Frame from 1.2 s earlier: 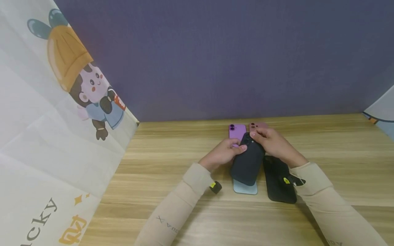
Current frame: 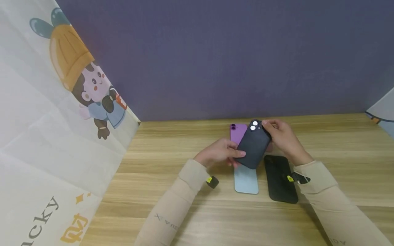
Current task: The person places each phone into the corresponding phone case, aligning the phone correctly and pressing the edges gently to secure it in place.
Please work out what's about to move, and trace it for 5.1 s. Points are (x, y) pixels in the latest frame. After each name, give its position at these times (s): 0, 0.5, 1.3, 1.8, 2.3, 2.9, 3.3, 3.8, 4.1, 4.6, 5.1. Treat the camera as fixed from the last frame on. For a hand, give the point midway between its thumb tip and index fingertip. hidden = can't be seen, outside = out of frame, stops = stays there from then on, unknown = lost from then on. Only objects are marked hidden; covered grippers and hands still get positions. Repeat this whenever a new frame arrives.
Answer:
phone in black case: (253, 145) (246, 132) (245, 135) (246, 135) (249, 128) (249, 123) (247, 130) (243, 141) (242, 145) (241, 150) (240, 151)
left hand: (247, 158) (244, 145) (245, 149) (245, 149) (250, 140) (248, 131) (238, 124) (232, 125) (231, 130) (230, 134) (231, 134)
right hand: (267, 121) (253, 132) (253, 136) (254, 136) (256, 129) (255, 124) (252, 130) (249, 141) (248, 146) (246, 151) (248, 146)

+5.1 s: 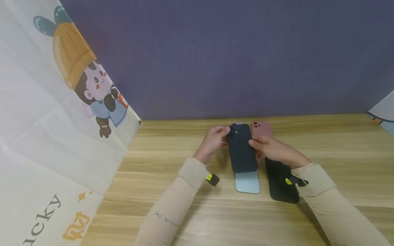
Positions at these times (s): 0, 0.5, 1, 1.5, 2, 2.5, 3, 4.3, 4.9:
phone in black case: (243, 148) (245, 153) (248, 153) (244, 148) (243, 144) (246, 136) (251, 130) stops
left hand: (233, 131) (239, 134) (241, 135) (234, 130) (233, 128) (241, 134) (248, 145) stops
right hand: (250, 143) (255, 133) (256, 132) (250, 139) (249, 141) (254, 132) (260, 124) (252, 135) (256, 133)

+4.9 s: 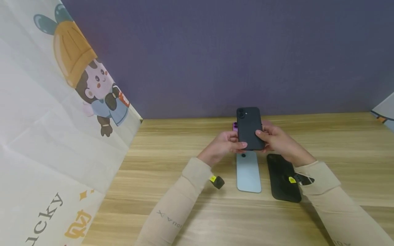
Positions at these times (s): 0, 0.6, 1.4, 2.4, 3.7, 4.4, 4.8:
phone in black case: (251, 128) (251, 129) (247, 132) (249, 136) (249, 135) (262, 133) (271, 126)
left hand: (250, 143) (250, 143) (244, 139) (245, 141) (245, 142) (244, 142) (245, 138)
right hand: (258, 133) (259, 133) (254, 137) (258, 139) (259, 137) (272, 132) (283, 128)

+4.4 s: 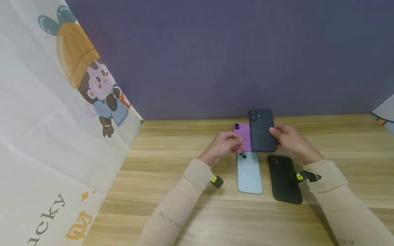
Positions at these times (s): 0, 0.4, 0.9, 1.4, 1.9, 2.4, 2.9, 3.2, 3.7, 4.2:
phone in black case: (263, 131) (272, 124) (288, 127) (288, 132) (285, 134) stops
right hand: (272, 130) (283, 126) (298, 123) (297, 129) (294, 134) (294, 134) (288, 132) (277, 134) (266, 142) (265, 144)

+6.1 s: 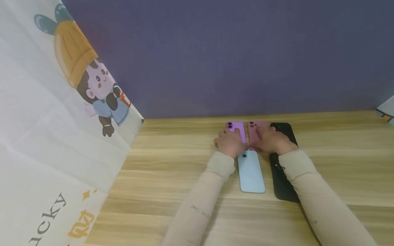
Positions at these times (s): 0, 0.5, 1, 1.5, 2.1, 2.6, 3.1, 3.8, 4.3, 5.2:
purple phone: (237, 135) (238, 133) (238, 132) (238, 133) (238, 135) (236, 135) (233, 135) (230, 135) stops
pink phone case: (258, 134) (257, 134) (256, 134) (257, 134) (257, 134) (258, 133) (257, 132) (257, 128) (258, 127) (257, 125)
left hand: (245, 137) (243, 136) (241, 136) (239, 134) (240, 142) (234, 139) (230, 137) (227, 139) stops
right hand: (256, 134) (259, 135) (260, 134) (263, 133) (267, 128) (267, 133) (267, 134) (270, 131) (268, 129) (267, 127)

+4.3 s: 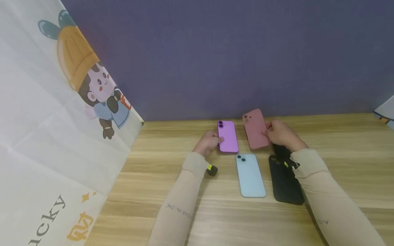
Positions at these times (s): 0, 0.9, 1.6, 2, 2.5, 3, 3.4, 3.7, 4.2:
purple phone: (228, 137) (228, 136) (231, 133) (230, 132) stops
left hand: (225, 141) (225, 140) (228, 137) (228, 137) (229, 135) stops

